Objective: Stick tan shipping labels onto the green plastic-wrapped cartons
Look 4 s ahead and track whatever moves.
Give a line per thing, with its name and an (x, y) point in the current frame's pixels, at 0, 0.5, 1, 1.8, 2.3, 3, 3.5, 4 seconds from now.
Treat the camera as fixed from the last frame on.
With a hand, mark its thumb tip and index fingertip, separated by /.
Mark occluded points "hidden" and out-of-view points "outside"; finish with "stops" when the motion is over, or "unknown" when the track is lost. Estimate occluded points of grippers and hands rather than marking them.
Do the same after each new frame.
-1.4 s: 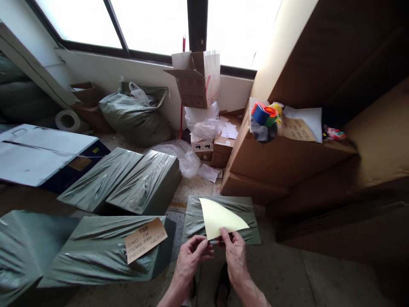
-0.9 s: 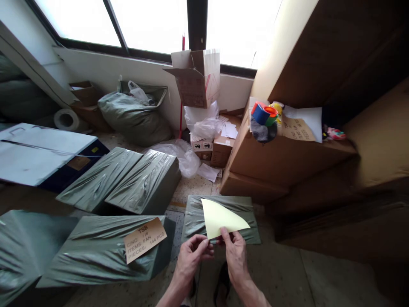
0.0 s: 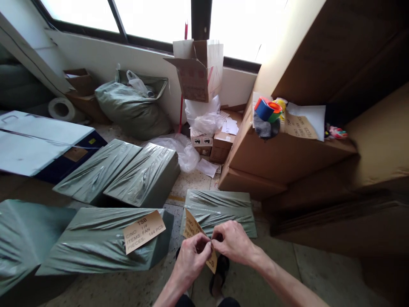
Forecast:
tan shipping label: (197, 235) (207, 242) (207, 249) (197, 239) (182, 229) (166, 217) (192, 210) (204, 229)
pale yellow backing paper: (211, 229) (207, 238) (211, 242) (211, 238) (228, 204) (205, 186) stops
left hand: (212, 242)/(213, 249) (210, 248)/(211, 254) (202, 244)/(201, 250) (189, 246)/(184, 251) unknown
right hand: (216, 242)/(212, 244) (215, 247)/(211, 249) (219, 236)/(218, 238) (215, 229)/(216, 236) (233, 193)/(233, 196) (188, 208)/(186, 194) (209, 210)/(209, 213) (227, 234)/(230, 236)

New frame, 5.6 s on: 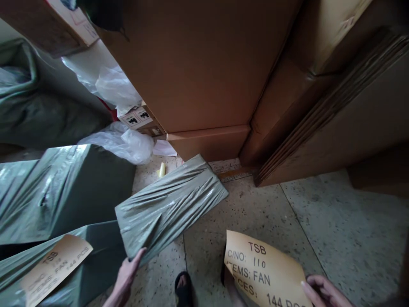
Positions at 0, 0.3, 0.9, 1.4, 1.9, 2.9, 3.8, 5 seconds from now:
tan shipping label: hidden (228, 304) hidden outside (165, 254) (200, 158) (210, 162) (208, 166)
green plastic-wrapped carton: (169, 207) (185, 220) (190, 211) stops
left hand: (143, 247)/(137, 256) outside/(184, 304) unknown

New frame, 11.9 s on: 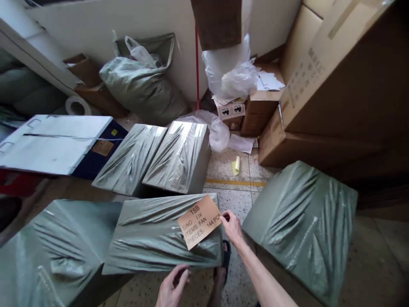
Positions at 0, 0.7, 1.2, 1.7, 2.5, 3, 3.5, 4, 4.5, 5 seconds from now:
tan shipping label: (200, 221) outside hidden hidden hidden hidden hidden hidden hidden hidden
pale yellow backing paper: hidden (234, 289) outside (262, 303) outside outside outside outside outside outside
left hand: (188, 271)/(190, 268) outside unknown
right hand: (221, 217)/(221, 219) outside unknown

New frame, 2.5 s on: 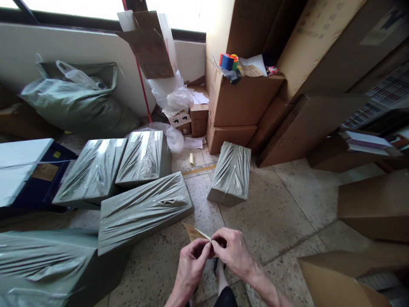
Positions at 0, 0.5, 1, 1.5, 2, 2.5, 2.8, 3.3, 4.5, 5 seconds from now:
tan shipping label: (195, 234) (206, 237) (211, 251) (212, 236) (202, 231) (208, 244) (209, 240) (214, 243) hidden hidden
pale yellow backing paper: (203, 235) (207, 235) (210, 234) (213, 234) (205, 232) (207, 234) (208, 235) (211, 237) (206, 178) (194, 135)
left hand: (212, 244)/(215, 243) (216, 255)/(219, 262) (214, 253)/(215, 260) (214, 252)/(217, 255) (212, 250)/(215, 252) (211, 253)/(214, 261) (212, 253)/(214, 262) (208, 249)/(209, 250) unknown
right hand: (215, 242)/(211, 245) (221, 252)/(217, 255) (221, 251)/(218, 253) (215, 248)/(213, 254) (213, 249)/(209, 253) (214, 251)/(211, 254) (215, 253)/(212, 252) (213, 246)/(212, 249) (220, 161)/(219, 162) (200, 130)/(201, 134)

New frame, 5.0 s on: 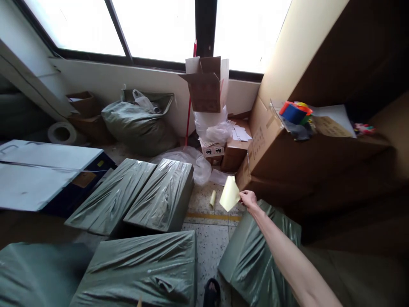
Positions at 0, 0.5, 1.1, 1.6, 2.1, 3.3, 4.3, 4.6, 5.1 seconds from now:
tan shipping label: hidden hidden outside outside outside outside (247, 306) (247, 306) (247, 302)
pale yellow backing paper: (229, 194) (217, 182) stops
right hand: (239, 191)/(239, 194) (208, 259)/(208, 241) outside outside outside outside outside outside outside

